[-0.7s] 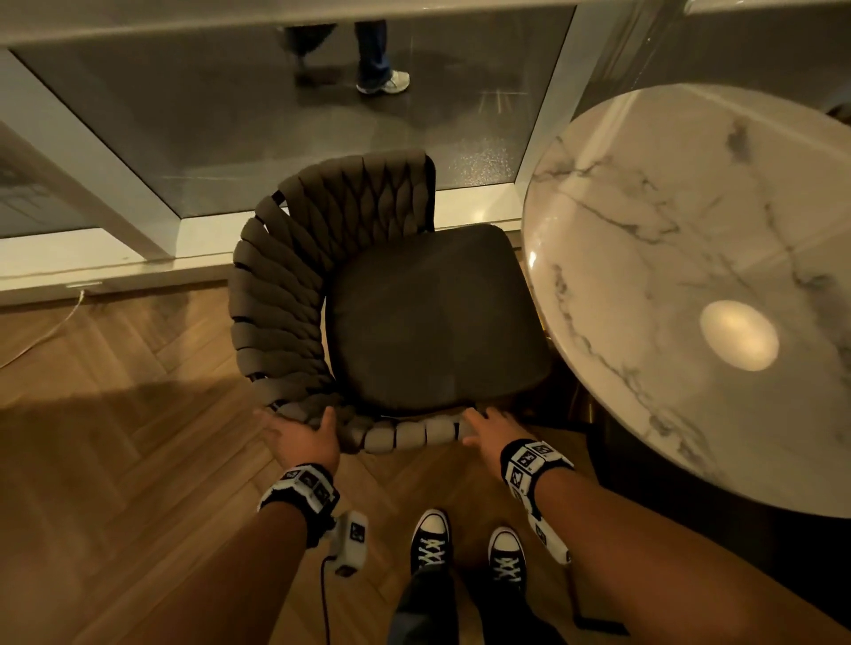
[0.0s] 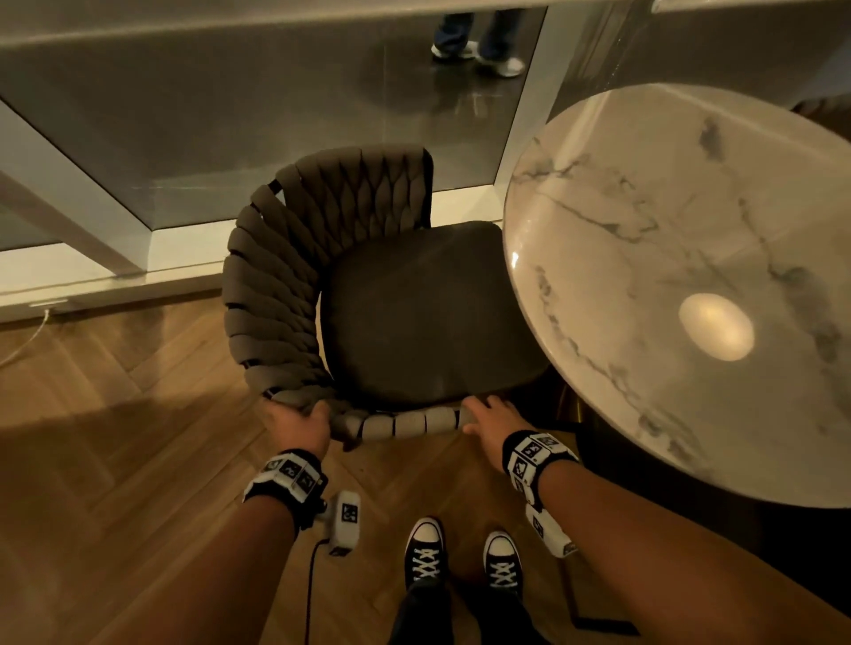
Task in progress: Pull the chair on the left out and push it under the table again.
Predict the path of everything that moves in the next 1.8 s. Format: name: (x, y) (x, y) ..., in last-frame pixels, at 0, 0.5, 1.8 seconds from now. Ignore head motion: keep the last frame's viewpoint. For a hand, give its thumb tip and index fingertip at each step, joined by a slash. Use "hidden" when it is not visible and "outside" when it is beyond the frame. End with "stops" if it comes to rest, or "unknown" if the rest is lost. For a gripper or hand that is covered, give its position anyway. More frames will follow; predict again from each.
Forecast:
gray woven-back chair: (387, 303) (394, 299) (424, 307)
left hand: (323, 404)/(278, 388) (323, 397)/(276, 382) (349, 397)/(297, 386)
right hand: (470, 425)/(465, 406) (463, 431)/(461, 412) (491, 439)/(488, 415)

